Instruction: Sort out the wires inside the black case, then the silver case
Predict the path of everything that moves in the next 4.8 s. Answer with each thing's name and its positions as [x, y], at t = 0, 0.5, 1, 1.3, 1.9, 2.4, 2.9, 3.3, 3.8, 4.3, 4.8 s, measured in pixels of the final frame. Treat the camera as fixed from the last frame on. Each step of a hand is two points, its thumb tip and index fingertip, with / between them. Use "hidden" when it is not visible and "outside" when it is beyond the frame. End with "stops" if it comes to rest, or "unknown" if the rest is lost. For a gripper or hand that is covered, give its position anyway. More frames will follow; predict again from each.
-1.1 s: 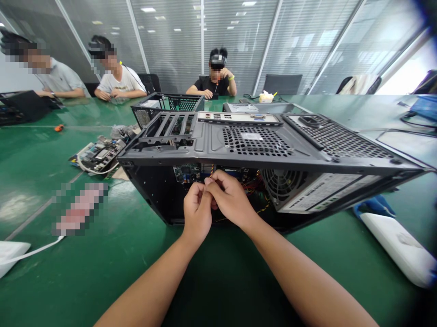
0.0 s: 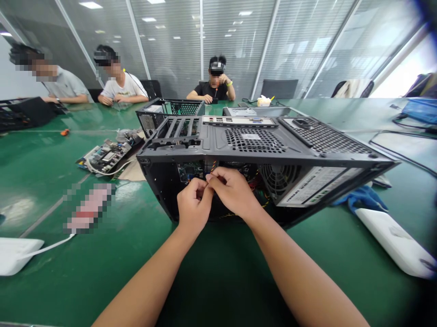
left hand: [210, 185]/[209, 194] [207, 182]/[210, 189] [205, 182]/[204, 184] [206, 180]/[207, 187] [210, 177]/[208, 182] [213, 178]/[213, 185] stops
right hand: [208, 176]/[214, 188] [204, 170]/[209, 181] [204, 170]/[209, 181] [204, 170]/[209, 182] [208, 168]/[215, 180] [209, 168]/[214, 178] [211, 168]/[216, 180] [211, 167]/[215, 178] [212, 167]/[217, 179] [211, 167]/[212, 175] [211, 166]/[212, 172]

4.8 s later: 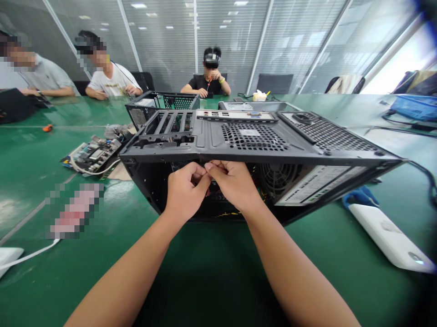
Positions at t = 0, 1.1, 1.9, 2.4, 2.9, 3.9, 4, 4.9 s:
thin multicolored twisted wires: [208, 172] [209, 171] [206, 171] [205, 171] [207, 171] [210, 174] [209, 175] [219, 179]
left hand: [209, 174]/[208, 182] [213, 175]/[211, 180] [211, 176]/[207, 183] [207, 174]/[206, 185] [207, 176]/[208, 180] [212, 179]/[211, 186] [211, 177]/[209, 188] [222, 192]/[215, 205]
right hand: [206, 165]/[207, 172] [208, 165]/[209, 171] [205, 164]/[207, 173] [204, 166]/[206, 175] [208, 163]/[209, 173] [208, 166]/[211, 178] [207, 166]/[209, 177] [216, 161]/[224, 169]

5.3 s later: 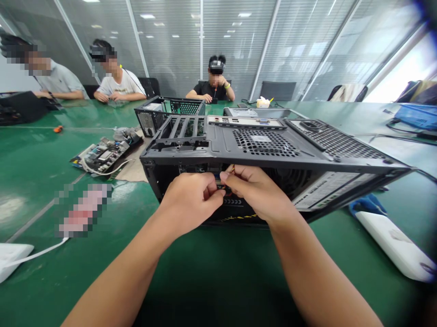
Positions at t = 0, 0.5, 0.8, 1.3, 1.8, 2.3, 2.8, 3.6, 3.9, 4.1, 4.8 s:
left hand: [222, 193]/[211, 202] [226, 186]/[230, 198] [230, 197]/[218, 203] [231, 195]/[221, 207] [228, 198]/[216, 212] [231, 199]/[225, 208] [233, 207]/[225, 215] [227, 199]/[220, 217] [219, 192]/[216, 214] [225, 197]/[214, 211] [214, 178]/[216, 196]
right hand: [219, 173]/[226, 185] [226, 172]/[232, 189] [219, 175]/[228, 190] [221, 174]/[227, 190] [222, 173]/[227, 187] [217, 173]/[227, 189] [213, 175]/[222, 188] [215, 172]/[223, 187] [212, 175]/[213, 187] [213, 175]/[213, 189] [215, 175]/[219, 191]

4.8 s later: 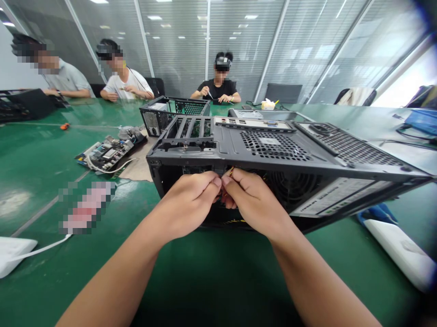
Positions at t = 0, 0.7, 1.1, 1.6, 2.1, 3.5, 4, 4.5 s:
thin multicolored twisted wires: [225, 183] [224, 177] [218, 180] stops
left hand: [220, 180]/[221, 198] [229, 178]/[238, 179] [226, 172]/[230, 178] [226, 174]/[222, 184] [220, 166]/[215, 174] [222, 165]/[219, 178] [221, 167]/[218, 181] [223, 167]/[216, 182]
right hand: [221, 177]/[224, 193] [212, 194]/[213, 203] [210, 198]/[210, 205] [213, 192]/[212, 191] [214, 187]/[217, 193] [223, 174]/[223, 195] [219, 179]/[223, 196] [217, 181]/[229, 200]

